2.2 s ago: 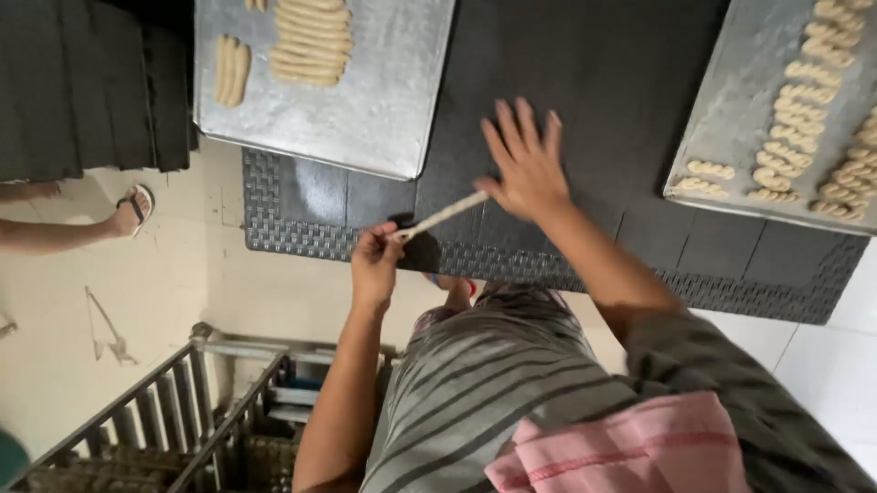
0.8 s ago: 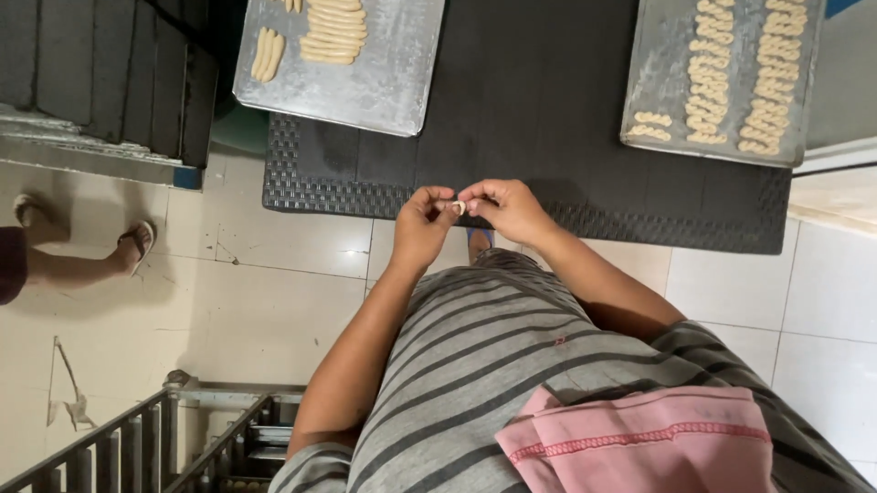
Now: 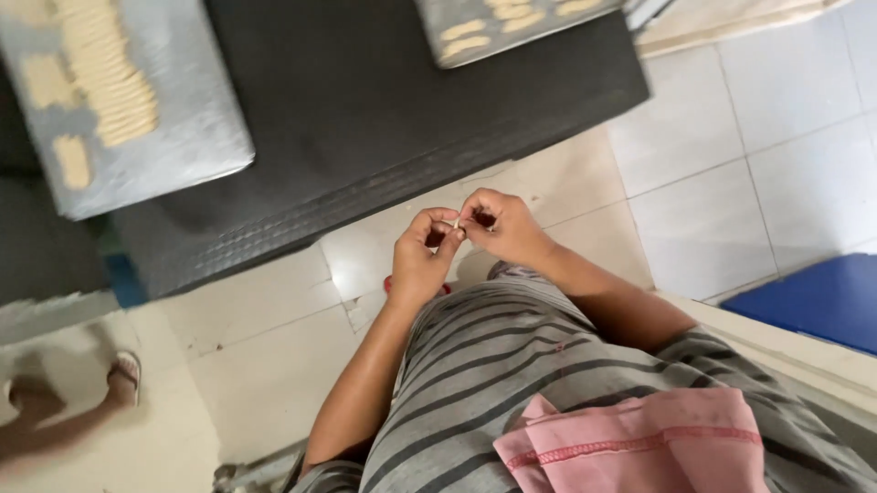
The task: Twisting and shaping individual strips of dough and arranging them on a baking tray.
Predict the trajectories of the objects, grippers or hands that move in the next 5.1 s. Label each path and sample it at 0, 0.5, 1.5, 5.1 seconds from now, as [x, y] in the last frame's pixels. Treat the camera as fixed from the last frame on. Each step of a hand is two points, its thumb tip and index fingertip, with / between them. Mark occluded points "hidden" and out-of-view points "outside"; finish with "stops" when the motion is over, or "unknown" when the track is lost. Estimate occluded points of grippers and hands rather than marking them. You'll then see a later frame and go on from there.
dough strip: [456, 223] [652, 201] [457, 12] hidden
left hand: [459, 233]/[454, 217] [631, 196]/[628, 188] [441, 13]/[439, 3] [551, 332]/[537, 333]
right hand: [463, 226]/[464, 216] [666, 219]/[647, 194] [471, 19]/[478, 17] unknown

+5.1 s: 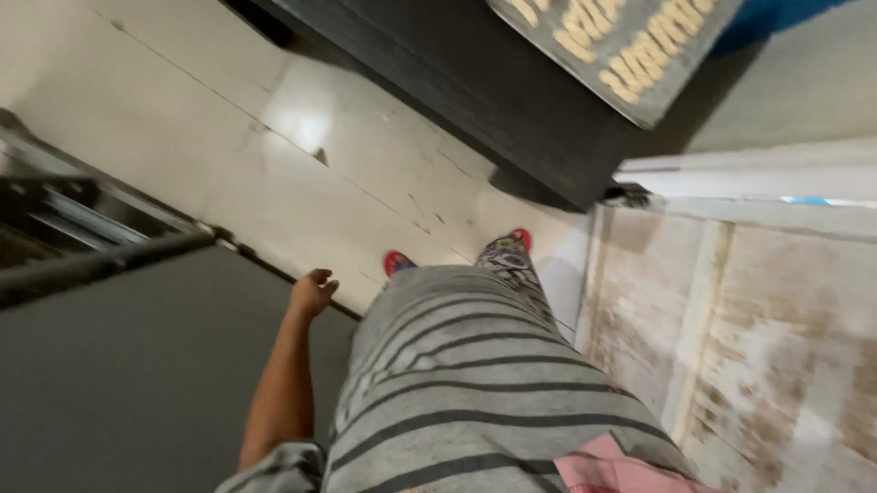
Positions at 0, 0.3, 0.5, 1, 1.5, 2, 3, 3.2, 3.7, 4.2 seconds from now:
left hand: [335, 282]/[328, 274] [291, 143]/[288, 131] outside outside outside outside outside outside outside outside

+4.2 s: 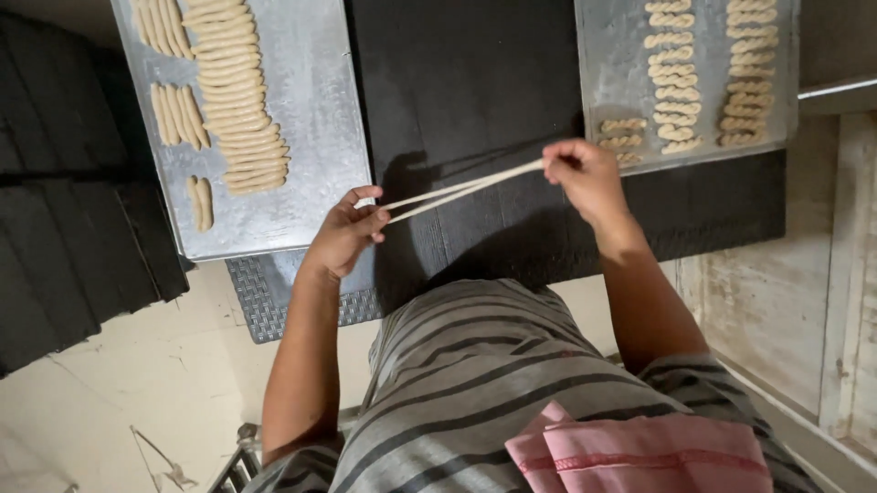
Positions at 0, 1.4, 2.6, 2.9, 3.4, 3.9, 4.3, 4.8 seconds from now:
dough strip: [463, 189] [477, 181] [365, 363] [363, 362] [369, 357] [361, 420] [374, 349] [415, 230]
left hand: [387, 214]/[381, 194] [421, 183]/[414, 171] [365, 409]/[357, 411] [361, 396]/[350, 398] [365, 399]/[355, 400] [365, 409]/[352, 406] [346, 390]/[333, 384] [379, 274]/[370, 270]
right hand: [549, 163]/[543, 151] [507, 218]/[527, 168] [371, 313]/[376, 309] [376, 299]/[358, 305] [385, 298]/[373, 291] [383, 358]/[339, 378] [423, 305]/[412, 299] [462, 173]/[459, 178]

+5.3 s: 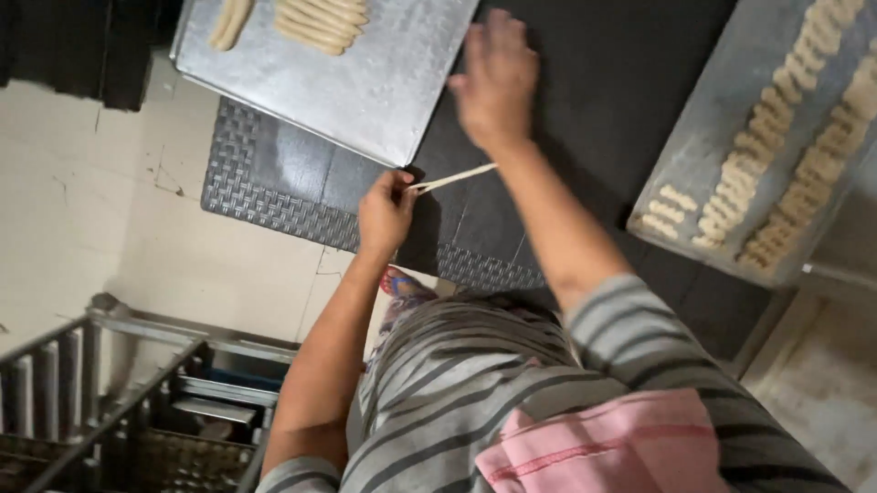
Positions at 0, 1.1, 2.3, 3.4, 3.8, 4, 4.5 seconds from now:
dough strip: [455, 178] [496, 280] [452, 374] [690, 180] [679, 182] stops
dough strip: [222, 23] [222, 23] [222, 23] [222, 23] [222, 23] [222, 23] [230, 7]
left hand: [412, 192]/[410, 180] [457, 263]/[458, 252] [451, 376]/[446, 337] [670, 180]/[675, 167] [648, 165]/[654, 146] [460, 103]/[459, 94] [221, 39]/[213, 42]
right hand: [446, 78]/[474, 30] [539, 311]/[533, 303] [454, 369]/[458, 353] [694, 192]/[698, 184] [712, 192]/[713, 163] [674, 217]/[675, 185] [534, 260]/[541, 230]

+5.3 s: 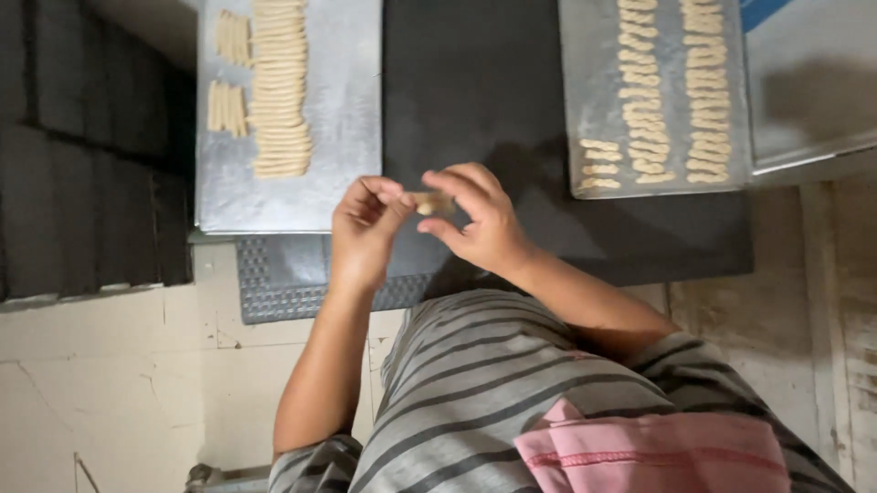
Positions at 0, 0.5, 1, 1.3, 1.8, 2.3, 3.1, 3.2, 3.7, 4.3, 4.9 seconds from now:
dough strip: [415, 200] [414, 195] [422, 213] [429, 216] [442, 228] [474, 235] [502, 215] [481, 213] [427, 233] [431, 246] [432, 215]
dough strip: [433, 204] [504, 152] [511, 151] stops
left hand: [410, 196]/[399, 191] [418, 195]/[414, 194] [421, 211]/[417, 210] [412, 218]/[406, 215] [331, 273]/[316, 271] [472, 258]/[447, 206] [408, 240]/[400, 231] [393, 248]/[382, 239] [377, 284]/[367, 283] [394, 273]/[385, 268] [379, 260]/[371, 254]
right hand: [417, 222]/[427, 175] [513, 164]/[514, 133] [476, 202]/[459, 186] [454, 218]/[442, 208] [547, 180]/[550, 173] [472, 237]/[463, 227] [583, 194]/[587, 177] [557, 186]/[559, 172] [475, 184]/[471, 186] [461, 223]/[460, 177] [480, 181]/[475, 181]

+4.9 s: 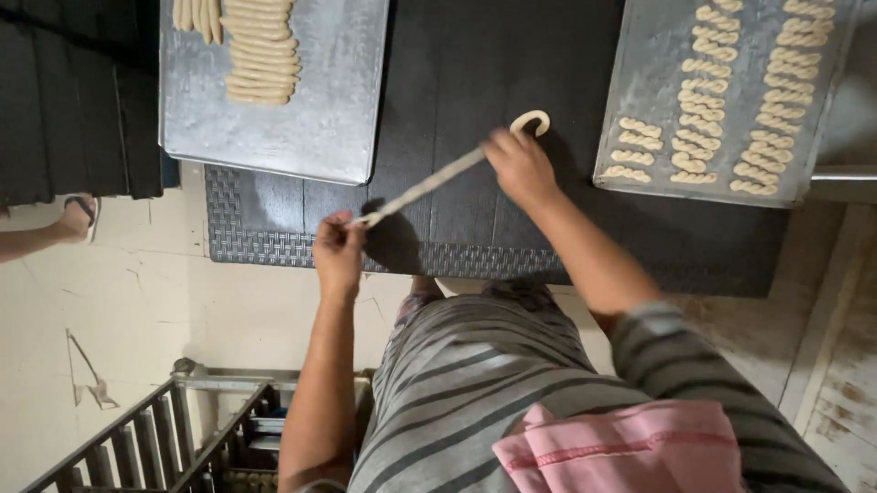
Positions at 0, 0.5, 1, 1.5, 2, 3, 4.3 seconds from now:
dough strip: [428, 183] [419, 171] [415, 196] [466, 227] [451, 218] [536, 184] [637, 104]
left hand: [361, 224]/[353, 215] [359, 211]/[350, 202] [371, 209]/[364, 200] [414, 224]/[409, 211] [440, 223]/[437, 204] [530, 192]/[536, 166] [521, 159]/[507, 135]
right hand: [490, 151]/[485, 150] [478, 145]/[469, 121] [444, 168]/[454, 119] [523, 239]/[516, 230] [465, 226]/[460, 202] [542, 185]/[545, 176] [616, 116]/[612, 106]

